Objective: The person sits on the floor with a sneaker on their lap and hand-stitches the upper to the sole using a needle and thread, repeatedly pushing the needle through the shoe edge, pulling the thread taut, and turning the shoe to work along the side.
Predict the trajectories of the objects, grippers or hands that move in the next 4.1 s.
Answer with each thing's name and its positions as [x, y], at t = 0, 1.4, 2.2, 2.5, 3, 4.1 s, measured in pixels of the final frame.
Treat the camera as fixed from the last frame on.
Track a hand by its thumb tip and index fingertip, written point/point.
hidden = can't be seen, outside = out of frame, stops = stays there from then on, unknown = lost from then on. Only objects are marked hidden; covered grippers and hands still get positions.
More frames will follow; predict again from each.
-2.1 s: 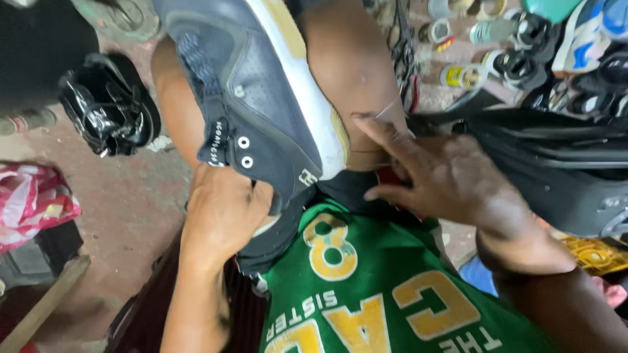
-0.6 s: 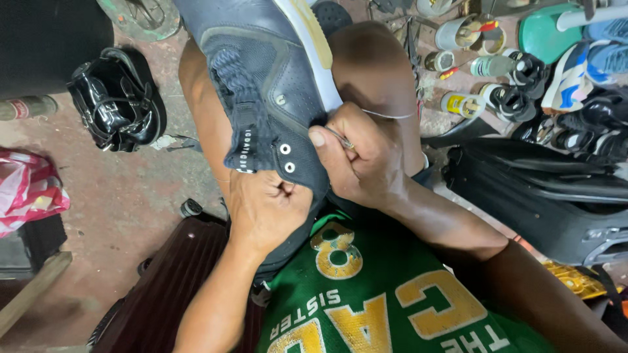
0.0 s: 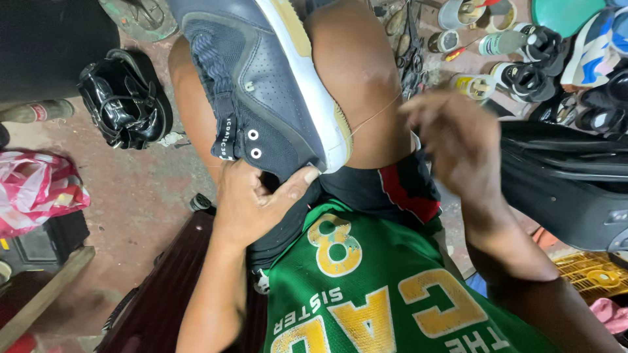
dark blue sneaker with white sole: [257, 80] [261, 89] [265, 74] [270, 73] [276, 70] [256, 76]
stitching awl: hidden hidden [365, 141] [379, 128] [382, 127] [333, 115]
thin white thread: [375, 116] [375, 116] [237, 175] [262, 171] [261, 194] [206, 168]
left hand: [303, 173]/[299, 155] [312, 159]/[307, 152] [192, 191]/[202, 199] [253, 200]/[212, 164] [219, 212]/[242, 216] [278, 164]/[280, 163]
right hand: [423, 116]/[411, 113] [371, 169]/[343, 142] [346, 143]/[347, 133] [360, 135]/[358, 126] [363, 132]/[360, 129] [345, 150]/[349, 140]

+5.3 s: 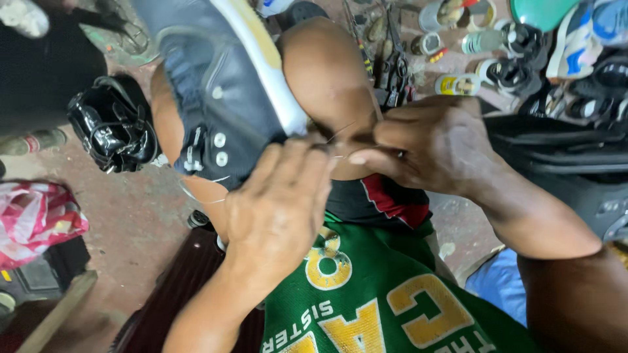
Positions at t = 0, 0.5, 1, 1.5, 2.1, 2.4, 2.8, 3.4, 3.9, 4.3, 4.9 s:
dark blue sneaker with white sole: [226, 83] [224, 100] [227, 111] [226, 116] [231, 112] [236, 113] [238, 111] [235, 115] [239, 112] [241, 115] [221, 106]
stitching awl: [385, 151] [382, 167] [369, 180] [370, 177] [371, 174] [344, 175] [330, 171] [336, 167] [352, 160] [357, 166] [298, 142]
thin white thread: [339, 142] [334, 173] [325, 192] [335, 197] [331, 122] [344, 109] [207, 204] [343, 103] [342, 164] [339, 165] [329, 91]
left hand: [319, 175]/[323, 155] [296, 183]/[291, 153] [336, 198]/[308, 135] [348, 213]/[289, 125] [262, 211]/[222, 188] [249, 203]/[245, 202] [172, 210]/[161, 248] [258, 193]/[252, 202] [253, 195]/[232, 215] [259, 198]/[268, 184] [266, 181]/[269, 180]
right hand: [353, 168]/[391, 149] [359, 180]/[363, 168] [346, 198]/[349, 185] [511, 42]/[517, 27] [376, 176]/[357, 149] [317, 213]/[323, 148] [294, 196]/[311, 154] [312, 204]/[317, 128] [331, 180]/[339, 145] [355, 160]/[358, 173] [267, 131]/[291, 145]

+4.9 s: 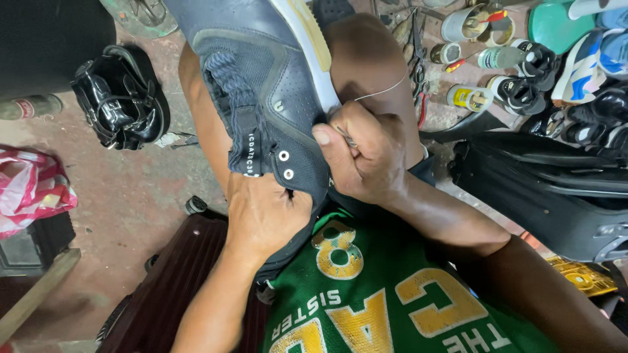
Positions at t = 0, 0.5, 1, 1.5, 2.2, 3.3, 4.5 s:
dark blue sneaker with white sole: [272, 95] [283, 112] [282, 107] [280, 108] [272, 108] [288, 90] [284, 99]
stitching awl: [347, 140] [452, 129] [359, 167] [357, 166] hidden [391, 143] [357, 154]
thin white thread: [379, 93] [391, 145] [384, 127] [384, 127] [384, 127] [283, 210] [393, 111]
left hand: [302, 175]/[303, 174] [308, 203]/[311, 184] [320, 180]/[320, 168] [322, 182]/[321, 167] [316, 172]/[271, 111] [220, 227]/[240, 231] [296, 183]/[298, 183]
right hand: [319, 126]/[339, 142] [473, 115]/[433, 116] [380, 175]/[365, 159] [380, 178]/[362, 160] [357, 169]/[341, 156] [368, 143]/[374, 140] [356, 168]/[377, 157]

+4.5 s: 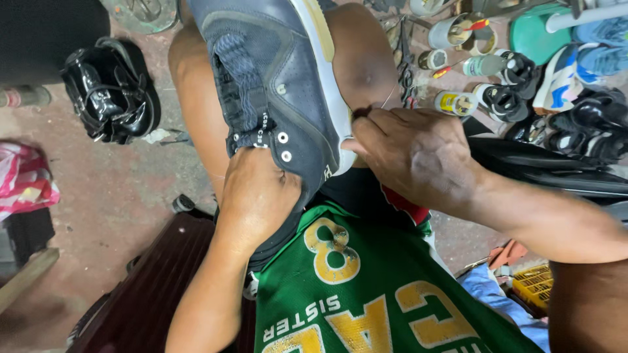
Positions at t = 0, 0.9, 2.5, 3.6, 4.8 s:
dark blue sneaker with white sole: [279, 81] [290, 60] [270, 78] [277, 80] [275, 83]
stitching awl: [351, 136] [412, 139] hidden [364, 156] [362, 151]
thin white thread: [387, 99] [364, 126] [353, 177] [241, 179] [386, 103]
left hand: [289, 167]/[291, 168] [365, 160]/[366, 135] [375, 184]/[349, 92] [223, 180]/[204, 218] [284, 165]/[281, 154]
right hand: [350, 151]/[371, 139] [385, 139]/[426, 142] [542, 72]/[559, 33] [317, 180]/[342, 125] [324, 182]/[340, 119]

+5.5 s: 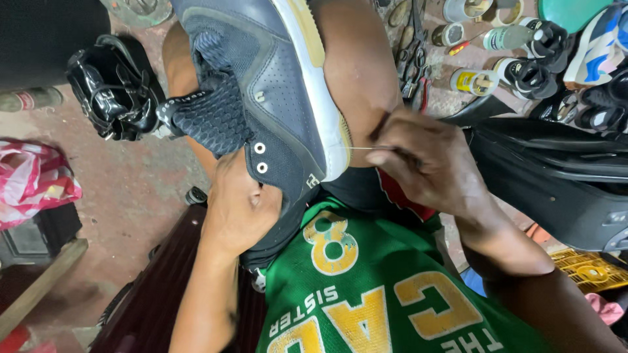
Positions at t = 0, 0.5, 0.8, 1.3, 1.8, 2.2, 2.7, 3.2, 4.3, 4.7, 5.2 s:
dark blue sneaker with white sole: [265, 88] [254, 83] [240, 80] [263, 91] [263, 87] [263, 90] [262, 94] [262, 94] [296, 72] [278, 77] [277, 84]
stitching awl: [392, 150] [331, 132] [317, 125] [450, 100] [343, 150] [341, 151] [336, 143] hidden [367, 125] [342, 135] [353, 133]
thin white thread: [361, 148] [367, 85] [350, 80] [362, 112] [375, 104] [375, 104] [375, 104] [375, 104] [271, 183] [206, 155] [383, 94]
left hand: [271, 177]/[273, 167] [285, 173]/[284, 161] [277, 149]/[270, 121] [291, 192]/[297, 173] [299, 165]/[302, 151] [301, 166]/[302, 153] [311, 167]/[303, 162] [303, 160]/[295, 161] [183, 207]/[209, 210] [275, 159]/[275, 155] [283, 171]/[284, 135]
right hand: [366, 155]/[377, 151] [298, 116]/[317, 136] [285, 106]/[305, 128] [473, 78]/[436, 77] [363, 157]/[348, 139] [363, 160]/[347, 142] [368, 164]/[346, 141] [338, 158]/[331, 149] [362, 125]/[367, 128] [359, 140]/[350, 136] [364, 147]/[361, 145]

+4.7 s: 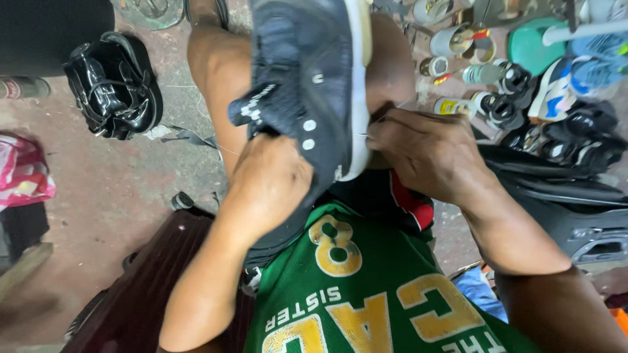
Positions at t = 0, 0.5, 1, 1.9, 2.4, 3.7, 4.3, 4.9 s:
dark blue sneaker with white sole: [312, 78] [305, 86] [302, 82] [326, 63] [328, 68] [316, 81] [305, 87] [310, 85]
stitching awl: [367, 135] [376, 135] [384, 134] [433, 146] [396, 143] hidden [387, 153] [387, 150]
thin white thread: [224, 149] [395, 105] [229, 150] [379, 135] [375, 146] [369, 176] [406, 118] [259, 167]
left hand: [298, 156]/[297, 152] [303, 168]/[306, 135] [297, 169]/[298, 162] [399, 146]/[394, 128] [374, 154]/[379, 124] [399, 178]/[378, 94] [298, 180]/[290, 181] [216, 170]/[218, 176]
right hand: [381, 140]/[376, 136] [384, 148]/[383, 145] [368, 143]/[416, 133] [401, 145]/[435, 143] [387, 149]/[395, 139] [404, 162]/[400, 138] [343, 190]/[370, 123] [339, 176]/[370, 114]

